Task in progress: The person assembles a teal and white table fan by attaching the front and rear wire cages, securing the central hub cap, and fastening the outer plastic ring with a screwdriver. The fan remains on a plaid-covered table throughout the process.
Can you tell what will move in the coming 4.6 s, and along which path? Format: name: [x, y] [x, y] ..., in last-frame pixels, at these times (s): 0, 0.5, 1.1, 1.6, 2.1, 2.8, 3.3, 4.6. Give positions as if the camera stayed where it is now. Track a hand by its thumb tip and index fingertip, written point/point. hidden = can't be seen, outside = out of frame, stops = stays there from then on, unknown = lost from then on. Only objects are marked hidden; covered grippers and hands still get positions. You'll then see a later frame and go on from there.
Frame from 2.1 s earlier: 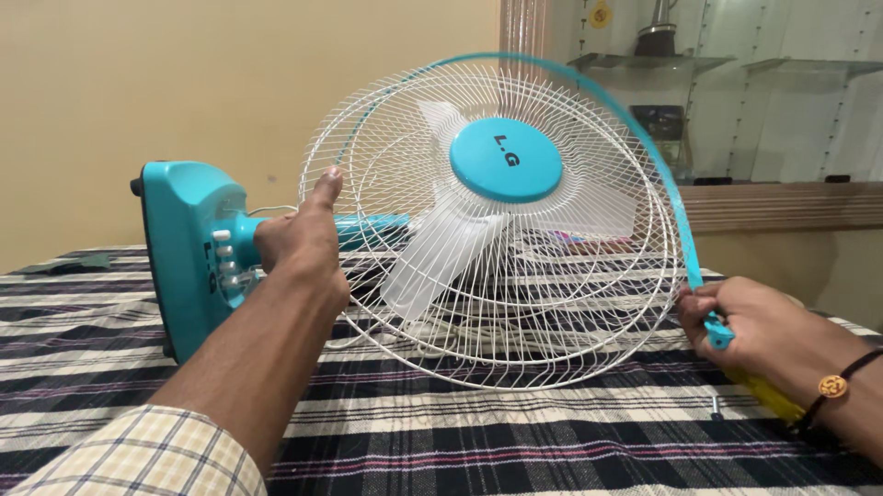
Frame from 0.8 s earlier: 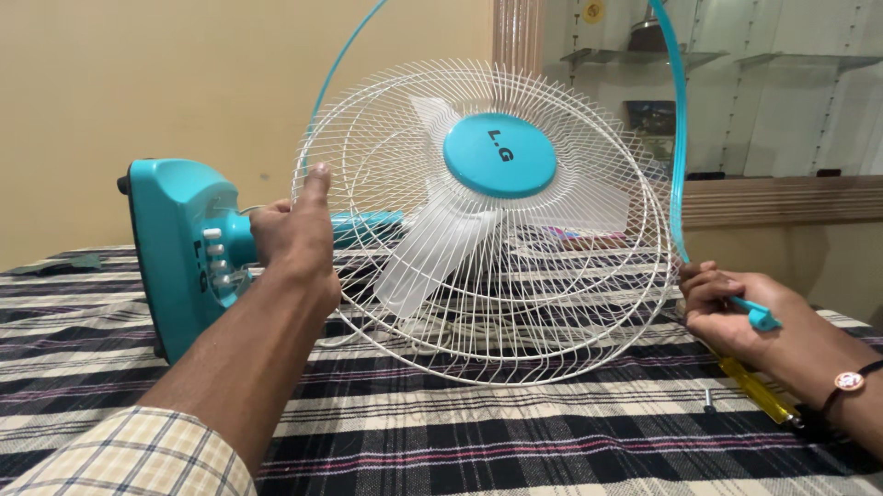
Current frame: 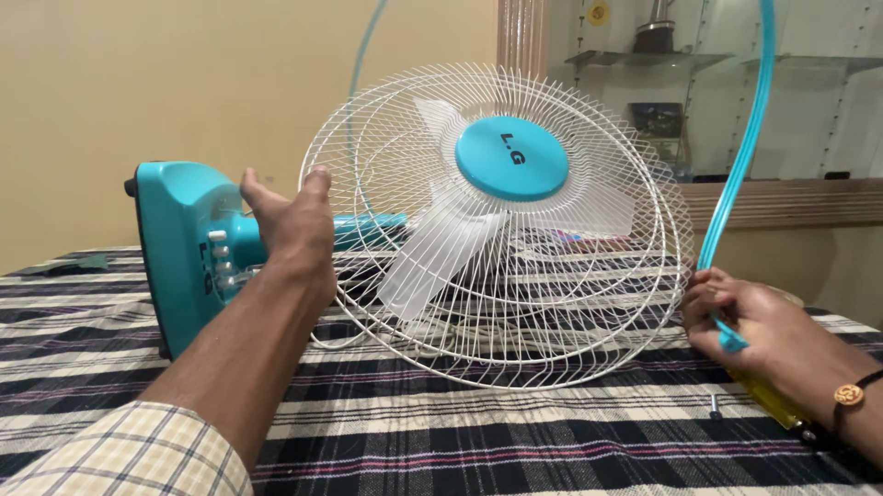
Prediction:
teal plastic fan ring: [757, 110] [774, 105] [809, 132] [747, 115] [758, 104] [622, 69] [653, 66] [694, 23]
white wire front cage with teal hub cap: [502, 204] [503, 204] [502, 203] [505, 209] [499, 204] [497, 203] [488, 208] [484, 212]
left hand: [329, 175]/[244, 175] [328, 180]/[230, 146] [317, 168]/[257, 133] [323, 131]/[291, 125] [395, 28]/outside [293, 73]/[258, 32] [305, 140]/[286, 94] outside
right hand: [702, 270]/[709, 277] [716, 279]/[710, 278] [706, 276]/[699, 275] [702, 278]/[696, 284] [673, 241]/[674, 264] [674, 240]/[669, 272] [666, 235]/[655, 248] [674, 229]/[656, 238]

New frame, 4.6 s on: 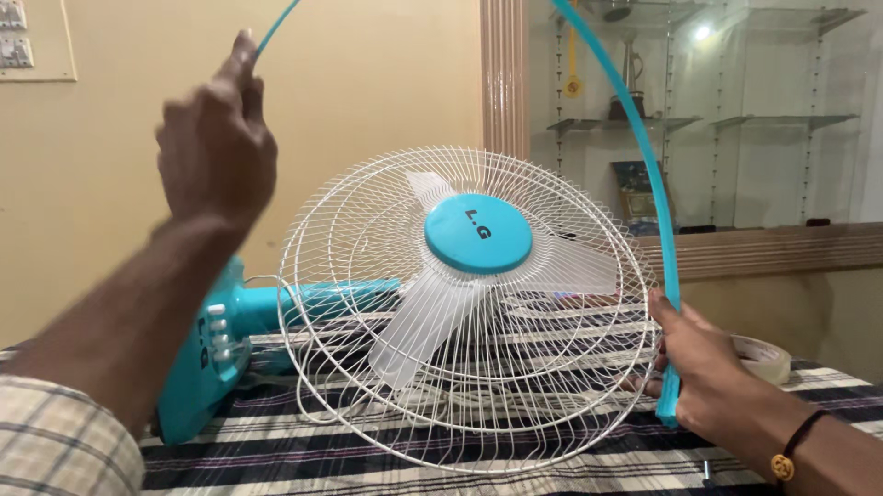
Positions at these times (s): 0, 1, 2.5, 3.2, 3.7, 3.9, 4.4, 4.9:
teal plastic fan ring: [637, 124] [606, 225] [610, 198] [613, 217] [599, 225] [594, 246] [599, 223] [611, 228]
teal and white table fan body: [345, 298] [345, 298] [347, 312] stops
left hand: [252, 69]/[242, 24] [259, 288]/[263, 275] [280, 297]/[275, 280] [276, 283]/[276, 288] [277, 287]/[281, 289] [276, 284]/[279, 284] [277, 287]/[283, 283] [281, 295]/[292, 313]
right hand: [652, 295]/[638, 302] [680, 299]/[658, 326] [668, 330]/[667, 314] [670, 329]/[658, 312] [661, 329]/[649, 307] [669, 333]/[656, 316] [663, 323]/[663, 325] [665, 326]/[662, 306]

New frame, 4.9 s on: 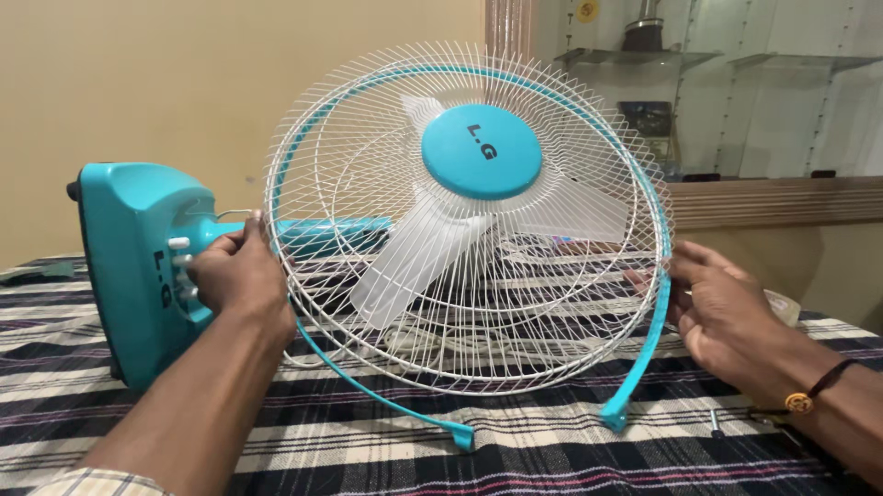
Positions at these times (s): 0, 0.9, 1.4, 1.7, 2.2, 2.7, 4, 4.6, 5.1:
teal plastic fan ring: [624, 149] [618, 160] [618, 163] [619, 153] [619, 149] [617, 145] [624, 161] stops
left hand: [254, 215]/[268, 235] [264, 205]/[284, 217] [257, 203]/[274, 202] [255, 200]/[275, 194] [256, 201]/[275, 197] [255, 195]/[276, 213] stops
right hand: [667, 260]/[664, 240] [675, 271]/[663, 253] [669, 268]/[662, 246] [670, 269]/[660, 246] [674, 266]/[659, 250] [673, 260]/[660, 251] [671, 249]/[658, 249] [676, 258]/[661, 255] [674, 254]/[660, 258]

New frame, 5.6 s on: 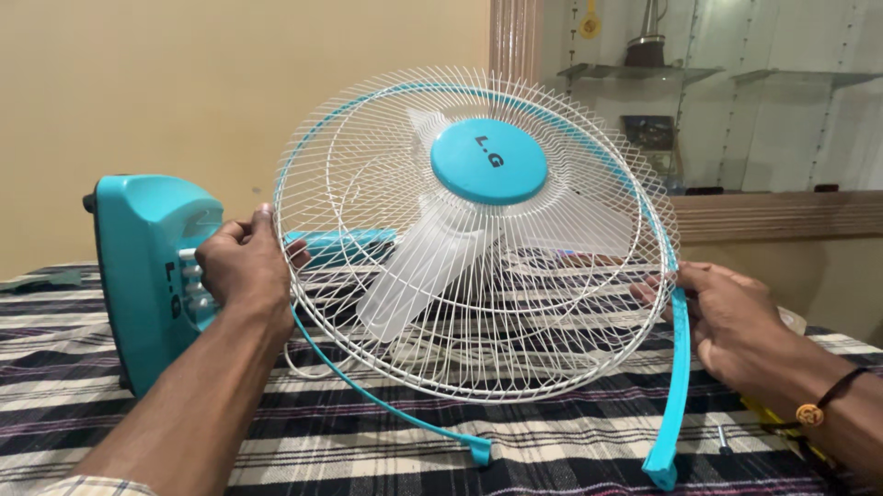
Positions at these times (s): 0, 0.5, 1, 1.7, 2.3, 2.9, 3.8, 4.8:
white wire front cage with teal hub cap: [481, 212] [481, 208] [484, 208] [479, 206] [479, 206] [481, 204] [477, 202] [464, 193]
teal and white table fan body: [341, 247] [338, 243] [341, 249] [337, 250] [336, 250] [338, 248] [336, 246] [323, 252]
left hand: [265, 204]/[281, 225] [266, 203]/[280, 229] [269, 203]/[282, 231] [263, 204]/[277, 235] [261, 205]/[275, 232] [261, 204]/[277, 231] [254, 230]/[283, 234] [263, 238]/[291, 247]
right hand: [678, 266]/[661, 270] [681, 265]/[663, 271] [681, 270]/[668, 273] [675, 267]/[667, 273] [680, 271]/[669, 269] [679, 262]/[671, 269] [679, 272]/[659, 273] [662, 270]/[647, 252]

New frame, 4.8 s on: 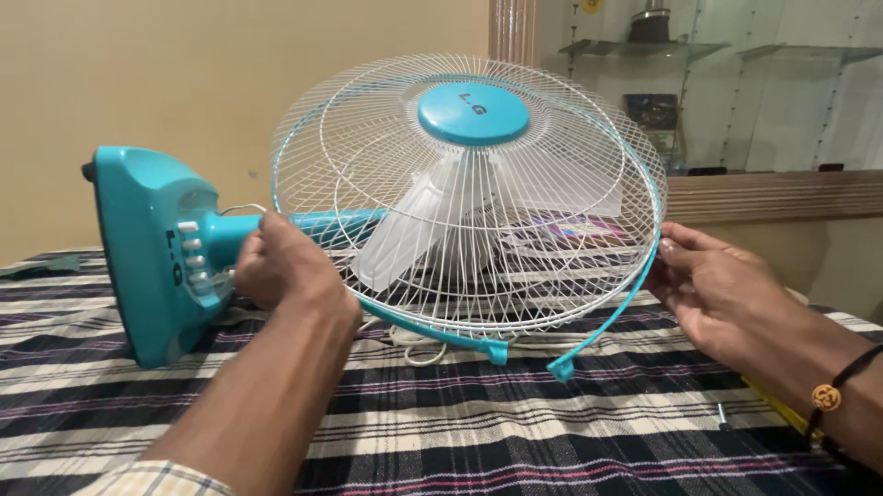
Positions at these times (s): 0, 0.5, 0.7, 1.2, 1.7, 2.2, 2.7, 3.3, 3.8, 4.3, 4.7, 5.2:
teal plastic fan ring: [643, 172] [649, 184] [652, 184] [608, 255] [604, 257] [583, 243] [569, 239] [569, 234] [558, 233] [534, 222] [528, 219] [521, 218]
white wire front cage with teal hub cap: [472, 168] [471, 161] [469, 156] [463, 154] [460, 157] [461, 150] [463, 146] [468, 145] [464, 144] [476, 143] stops
teal and white table fan body: [328, 227] [336, 222] [331, 216] [238, 232] [259, 233] [281, 228] [286, 226] [291, 221] [288, 223] [306, 222] stops
left hand: [268, 212]/[297, 222] [279, 229]/[299, 228] [280, 225]/[299, 230] [250, 218]/[289, 239] [272, 247]/[321, 240] [321, 235]/[326, 237] [339, 221]/[330, 234] [381, 216]/[367, 236] [505, 260]/[373, 234] [460, 228]/[375, 209] [446, 224]/[405, 211] [438, 218]/[405, 230]
right hand: [672, 249]/[657, 231] [658, 236]/[653, 227] [655, 228]/[645, 226] [647, 221]/[642, 221] [638, 220]/[655, 205] [630, 196]/[644, 190] [626, 192]/[641, 189] [626, 189]/[643, 196] [623, 186]/[637, 194] [614, 185]/[629, 196] [610, 180]/[622, 195] [627, 190]/[621, 197]

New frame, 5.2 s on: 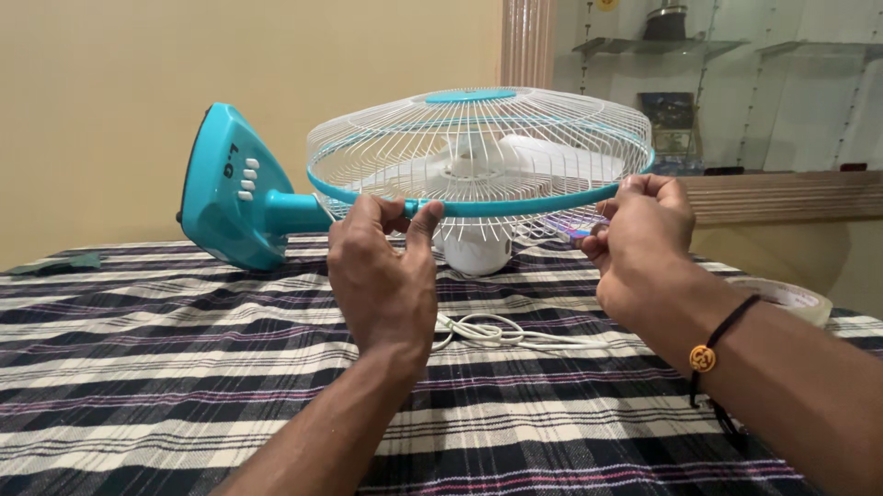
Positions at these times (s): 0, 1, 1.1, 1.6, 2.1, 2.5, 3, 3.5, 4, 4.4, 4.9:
teal plastic fan ring: [524, 207] [519, 211] [519, 210] [511, 211] [504, 210] [506, 214] [505, 219] [508, 215] [505, 219] stops
small metal screw: [735, 408] [735, 408] [735, 408] [735, 408] [735, 408] [735, 408] [735, 408] [735, 408] [735, 408] [687, 380] [632, 348]
left hand: [439, 205]/[406, 217] [436, 211]/[407, 223] [436, 210]/[407, 223] [436, 210]/[405, 224] [430, 213]/[398, 224] [430, 217]/[399, 227] [431, 221]/[397, 229] [433, 218]/[400, 228] [429, 222]/[396, 227] [424, 225]/[387, 228] [422, 225]/[387, 224]
right hand: [631, 179]/[625, 186] [602, 195]/[613, 209] [601, 199]/[611, 209] [573, 246]/[572, 248] [613, 253]/[614, 264] [618, 255]/[606, 260] [603, 273]/[594, 286] [624, 282]/[624, 297] [703, 350]/[710, 349] [691, 418]/[693, 404] [628, 360]/[612, 341]

